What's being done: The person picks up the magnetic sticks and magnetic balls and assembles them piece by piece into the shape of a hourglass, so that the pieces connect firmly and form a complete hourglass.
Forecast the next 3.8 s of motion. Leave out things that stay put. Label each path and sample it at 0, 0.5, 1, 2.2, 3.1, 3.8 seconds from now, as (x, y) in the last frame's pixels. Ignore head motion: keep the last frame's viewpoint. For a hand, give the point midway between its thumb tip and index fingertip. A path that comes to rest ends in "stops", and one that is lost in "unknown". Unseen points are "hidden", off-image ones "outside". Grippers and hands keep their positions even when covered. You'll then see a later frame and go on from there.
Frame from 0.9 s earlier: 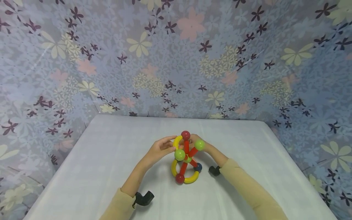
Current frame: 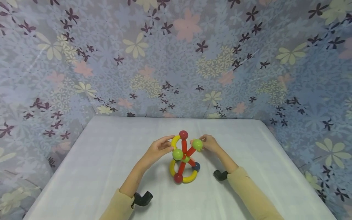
yellow curved magnetic stick: hidden (207, 153) (205, 126) (200, 131) (194, 133) (191, 133)
right hand: (203, 142) (208, 150) (208, 125) (204, 130) (199, 132) (195, 131)

